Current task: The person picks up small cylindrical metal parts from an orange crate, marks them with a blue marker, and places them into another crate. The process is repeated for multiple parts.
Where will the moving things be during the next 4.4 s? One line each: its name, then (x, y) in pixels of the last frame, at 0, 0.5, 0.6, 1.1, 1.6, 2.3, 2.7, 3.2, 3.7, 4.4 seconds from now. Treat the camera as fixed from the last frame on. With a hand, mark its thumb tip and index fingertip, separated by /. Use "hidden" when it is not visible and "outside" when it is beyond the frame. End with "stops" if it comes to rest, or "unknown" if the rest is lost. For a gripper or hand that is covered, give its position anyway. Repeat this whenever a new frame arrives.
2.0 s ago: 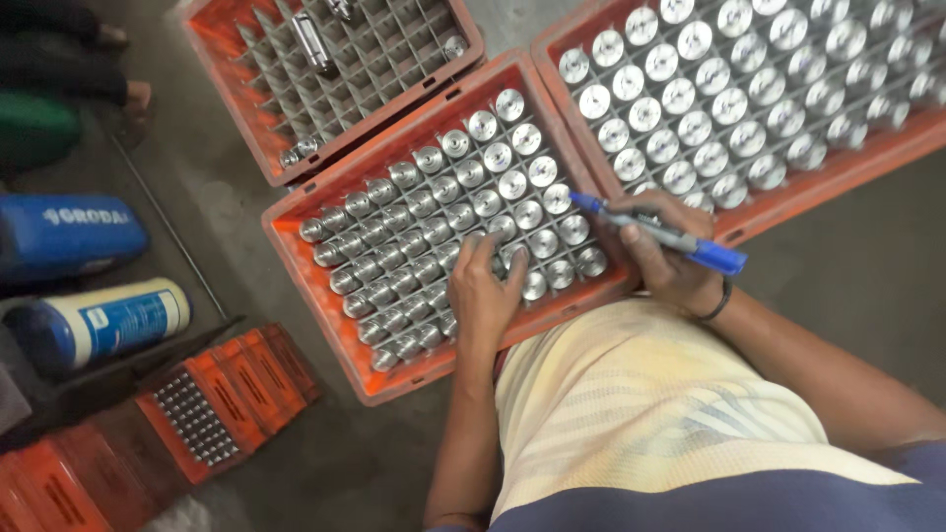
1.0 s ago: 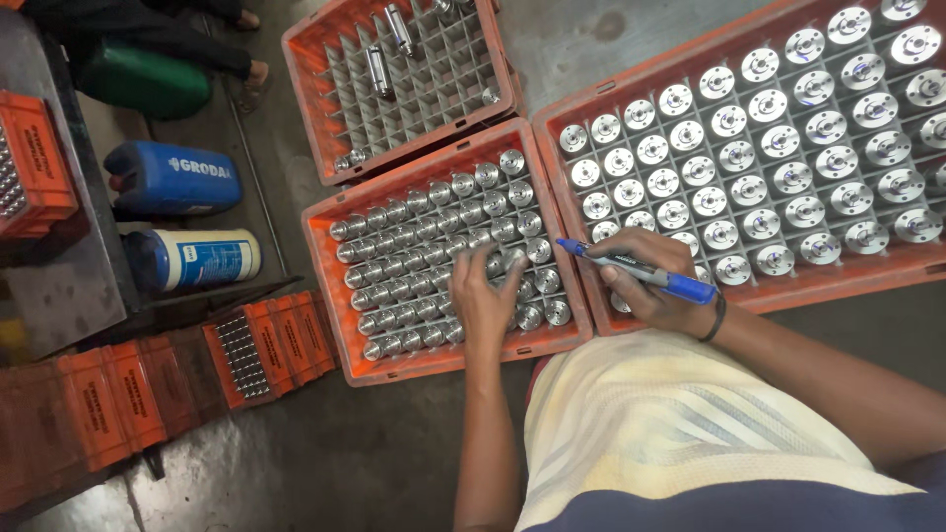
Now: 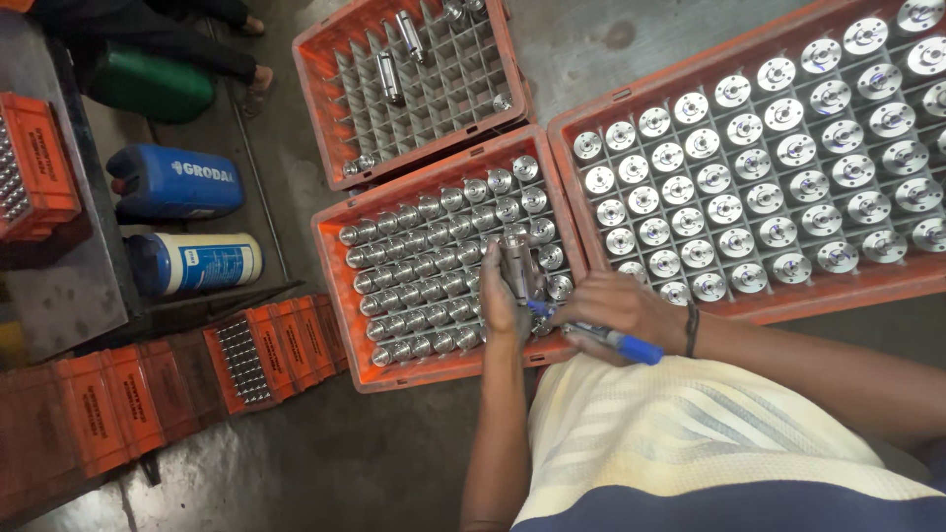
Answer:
blue marker: (594, 332) (615, 307) (626, 292) (630, 294) (605, 308) (632, 282) (596, 316) (606, 301) (628, 277) (602, 314)
cylindrical metal part: hidden hidden hidden hidden hidden hidden (504, 249) (525, 266) (519, 241) hidden
left hand: (490, 251)/(511, 244) (520, 256)/(508, 255) (532, 281)/(512, 254) (533, 256)/(513, 245) (521, 243)/(527, 233) (534, 256)/(502, 236) (480, 231)/(504, 217) (519, 241)/(519, 224) (545, 246)/(523, 228) (508, 224)/(541, 221)
right hand: (572, 323)/(559, 310) (584, 307)/(575, 293) (596, 290)/(588, 273) (600, 293)/(590, 278) (582, 308)/(572, 293) (605, 281)/(597, 265) (578, 309)/(565, 296) (578, 309)/(568, 296) (600, 275)/(592, 260) (579, 309)/(568, 296)

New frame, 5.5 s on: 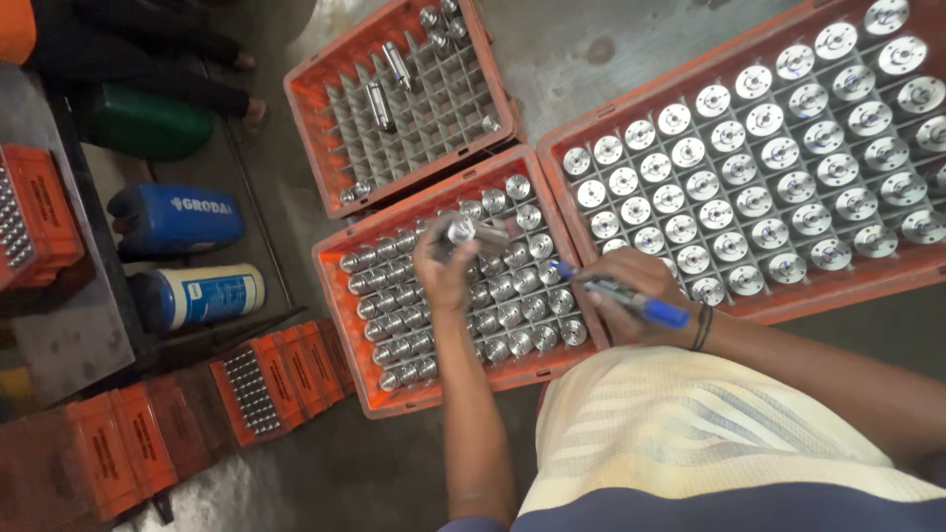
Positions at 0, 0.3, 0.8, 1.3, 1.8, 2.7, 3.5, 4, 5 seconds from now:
blue marker: (619, 293) (596, 320) (604, 314) (616, 291) (628, 282) (601, 310) (604, 305) (597, 316) (618, 281)
cylindrical metal part: (479, 235) (527, 262) (518, 263) (504, 230) hidden hidden hidden hidden hidden
cylindrical metal part: hidden hidden hidden (529, 216) (502, 221) (520, 256) hidden hidden hidden
cylindrical metal part: (494, 199) (494, 199) (494, 199) (494, 199) (494, 199) (494, 199) (470, 228) (527, 264) hidden
cylindrical metal part: (517, 188) (517, 188) (517, 188) (517, 188) (517, 188) (517, 188) (517, 188) (517, 188) (494, 199)
left hand: (478, 240)/(463, 212) (503, 242)/(521, 220) (503, 238)/(517, 229) (521, 221)/(500, 208) (502, 219)/(483, 201) (505, 230)/(518, 217) (450, 224)/(456, 206) (519, 236)/(522, 224) (502, 198)/(482, 179)
right hand: (592, 296)/(580, 279) (573, 314)/(563, 300) (580, 316)/(568, 301) (591, 292)/(582, 278) (601, 285)/(590, 270) (577, 308)/(567, 298) (578, 302)/(570, 287) (577, 310)/(566, 299) (592, 284)/(581, 269)

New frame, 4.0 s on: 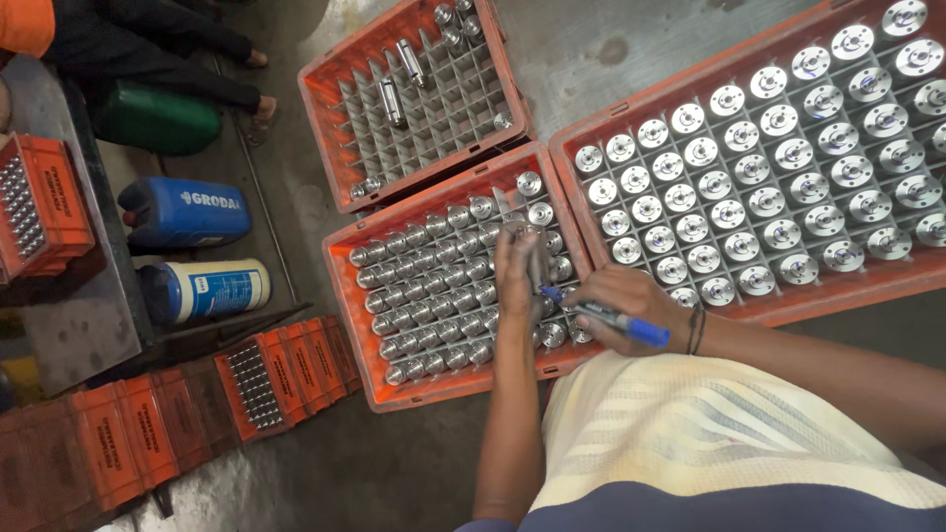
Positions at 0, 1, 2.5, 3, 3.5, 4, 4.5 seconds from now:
blue marker: (605, 315) (627, 279) (632, 282) (637, 307) (619, 336) (640, 332) (650, 332)
cylindrical metal part: (528, 183) (504, 196) (504, 278) hidden hidden hidden hidden
cylindrical metal part: hidden hidden hidden (516, 300) (539, 289) (539, 310) hidden
left hand: (527, 234)/(530, 222) (512, 194)/(493, 176) (520, 276)/(513, 267) (534, 297)/(518, 275) (521, 266)/(533, 259) (554, 315)/(532, 288) (555, 294)/(540, 271)
right hand: (585, 309)/(574, 296) (601, 282)/(590, 266) (605, 281)/(596, 265) (606, 310)/(597, 293) (597, 340)/(585, 326) (612, 328)/(604, 315) (617, 334)/(608, 318)

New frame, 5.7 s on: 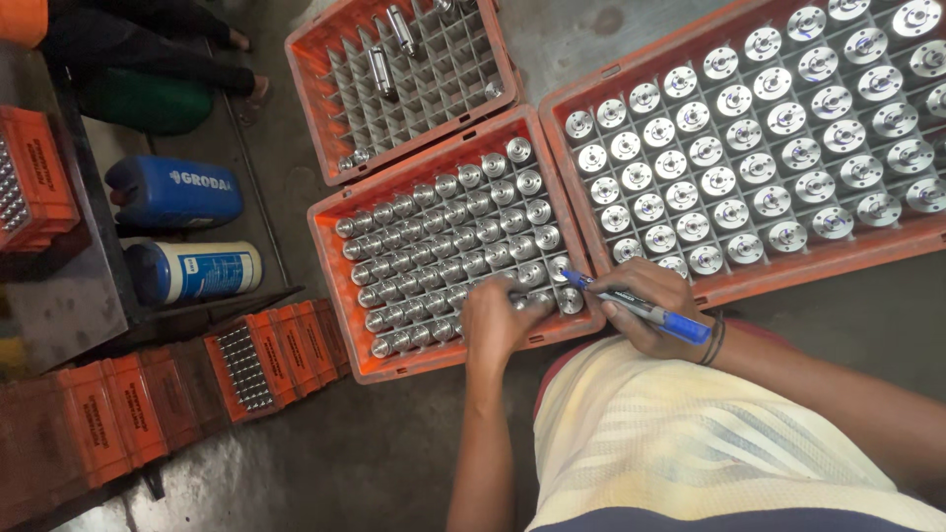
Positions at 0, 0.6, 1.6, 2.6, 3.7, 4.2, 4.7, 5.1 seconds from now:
blue marker: (634, 304) (603, 319) (636, 305) (628, 323) (805, 279) (754, 338) (731, 352) (770, 331)
cylindrical metal part: (529, 301) (528, 273) hidden hidden hidden hidden hidden hidden
cylindrical metal part: (569, 300) hidden (568, 297) (533, 287) hidden hidden hidden hidden
left hand: (551, 306)/(528, 294) (507, 251)/(534, 248) (589, 309)/(557, 294) (522, 265)/(530, 253) (624, 279)/(587, 250) (574, 253)/(604, 239) (610, 261)/(613, 249) (623, 274)/(599, 241)
right hand: (607, 301)/(599, 289) (575, 324)/(566, 311) (601, 301)/(595, 286) (593, 333)/(584, 319) (765, 273)/(750, 257) (719, 321)/(714, 308) (689, 347)/(685, 331) (731, 319)/(724, 300)

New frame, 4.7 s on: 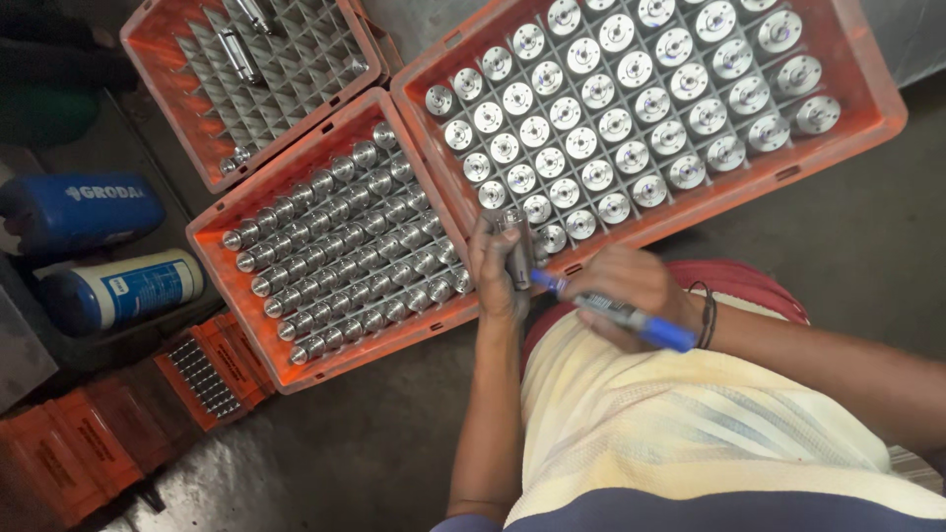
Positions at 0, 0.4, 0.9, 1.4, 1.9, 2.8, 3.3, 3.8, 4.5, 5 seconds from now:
blue marker: (612, 309) (644, 284) (721, 228) (670, 283) (675, 257) (672, 238) (683, 252) (710, 212) (705, 222) (730, 210)
cylindrical metal part: (516, 250) (501, 234) hidden hidden hidden hidden hidden hidden hidden hidden
left hand: (507, 231)/(511, 217) (519, 243)/(492, 213) (541, 225)/(506, 213) (520, 207)/(544, 188) (527, 200)/(530, 189) (534, 178)/(565, 167) (550, 192)/(558, 174) (595, 198)/(554, 193) (545, 166)/(572, 156) (581, 204)/(552, 180)
right hand: (577, 310)/(570, 296) (609, 278)/(602, 260) (681, 228)/(670, 211) (640, 274)/(630, 263) (642, 266)/(631, 251) (641, 254)/(635, 235) (648, 253)/(640, 239) (674, 213)/(665, 197) (662, 240)/(658, 226) (691, 211)/(679, 195)

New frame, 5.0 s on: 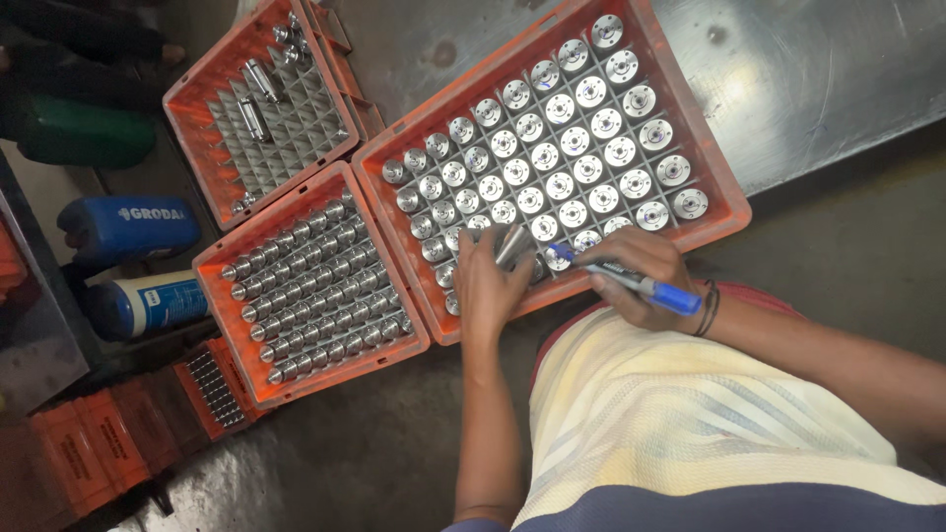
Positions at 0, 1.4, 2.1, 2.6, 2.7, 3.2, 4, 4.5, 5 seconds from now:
blue marker: (627, 276) (627, 284) (664, 251) (683, 247) (680, 258) (642, 275) (689, 250) (679, 265) (652, 288)
cylindrical metal part: hidden hidden hidden hidden hidden hidden hidden (565, 200) (572, 220)
left hand: (527, 258)/(503, 234) (530, 211)/(539, 216) (592, 222)/(554, 216) (568, 225)/(536, 208) (533, 215)/(537, 182) (548, 188)/(570, 181) (584, 219)/(549, 213) (557, 194)/(561, 167) (576, 189)/(570, 187)
right hand: (595, 275)/(585, 261) (599, 285)/(593, 268) (631, 243)/(625, 229) (649, 237)/(643, 222) (639, 255)/(637, 236) (619, 270)/(612, 254) (655, 240)/(648, 225) (647, 255)/(641, 239) (626, 276)/(624, 260)

